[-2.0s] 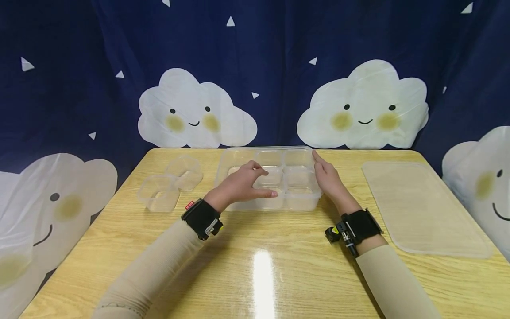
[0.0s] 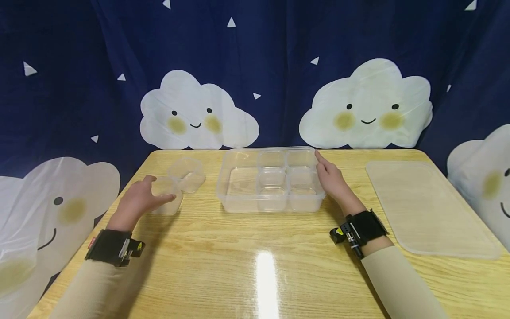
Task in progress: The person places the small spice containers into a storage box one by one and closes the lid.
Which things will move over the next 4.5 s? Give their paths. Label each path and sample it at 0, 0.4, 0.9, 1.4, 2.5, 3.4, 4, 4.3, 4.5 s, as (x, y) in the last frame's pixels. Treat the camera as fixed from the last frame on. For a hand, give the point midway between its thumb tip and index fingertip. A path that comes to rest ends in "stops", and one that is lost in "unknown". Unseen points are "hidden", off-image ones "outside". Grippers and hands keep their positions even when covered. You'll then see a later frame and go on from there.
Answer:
small clear spice container: (164, 195) (163, 198) (156, 194) (169, 167) (240, 157) (241, 167) stops
left hand: (166, 188) (165, 190) (156, 187) (173, 165) (236, 164) (241, 166) stops

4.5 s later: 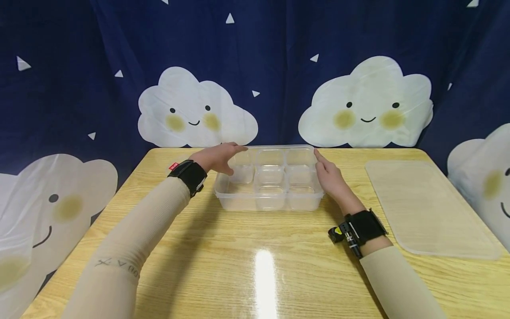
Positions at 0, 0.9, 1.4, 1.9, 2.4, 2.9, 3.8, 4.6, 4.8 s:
small clear spice container: (187, 176) (187, 176) (187, 176) (187, 176) (187, 176) (184, 172) (182, 172) (204, 143) (216, 146)
left hand: (242, 161) (245, 163) (240, 160) (218, 154) (187, 168) (187, 170) (186, 168) (211, 139) (223, 141)

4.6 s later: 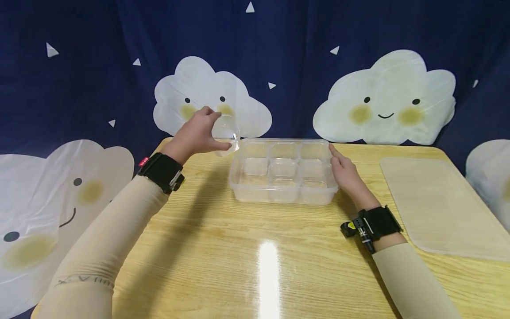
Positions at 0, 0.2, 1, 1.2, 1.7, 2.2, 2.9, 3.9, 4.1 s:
small clear spice container: (224, 135) (236, 138) (253, 162) (254, 166) (253, 173) (252, 175) (251, 179) stops
left hand: (228, 131) (240, 133) (258, 156) (260, 161) (259, 169) (258, 172) (256, 176) (257, 176) unknown

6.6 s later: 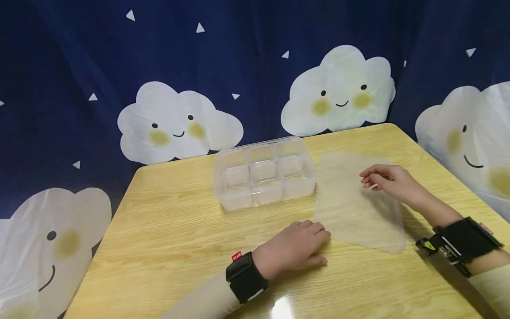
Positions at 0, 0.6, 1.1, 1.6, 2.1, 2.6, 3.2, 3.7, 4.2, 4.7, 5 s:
translucent storage box lid: (359, 200) (343, 247) (346, 246) (342, 215) (304, 175) (265, 153) (261, 159) (263, 163) stops
left hand: (328, 249) (288, 276) (282, 265) (274, 244) (239, 218) (212, 183) (213, 180) (216, 184) stops
right hand: (366, 176) (384, 201) (389, 199) (397, 169) (371, 151) (321, 140) (313, 157) (314, 164) stops

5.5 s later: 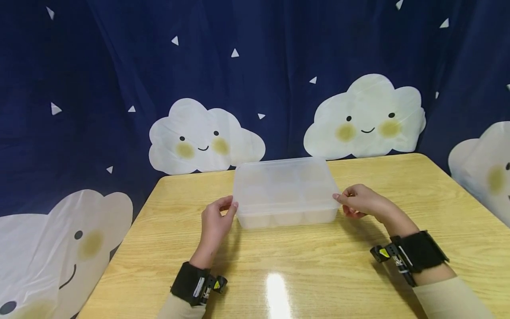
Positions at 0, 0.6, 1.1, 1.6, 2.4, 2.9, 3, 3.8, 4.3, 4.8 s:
left hand: (237, 200) (238, 199) (239, 201) (238, 202) (239, 176) (243, 170) stops
right hand: (338, 200) (340, 201) (340, 200) (339, 201) (340, 201) (339, 203) (339, 203) (333, 191) (325, 165) (322, 164)

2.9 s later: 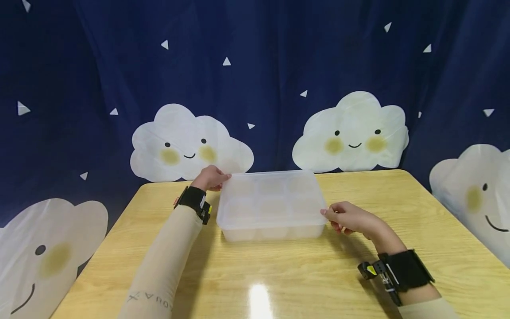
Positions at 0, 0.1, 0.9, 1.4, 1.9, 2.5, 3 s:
left hand: (230, 179) (231, 180) (232, 180) (233, 179) (234, 179) (229, 201) unknown
right hand: (328, 217) (328, 217) (322, 205) (314, 177) (311, 177) (318, 187) unknown

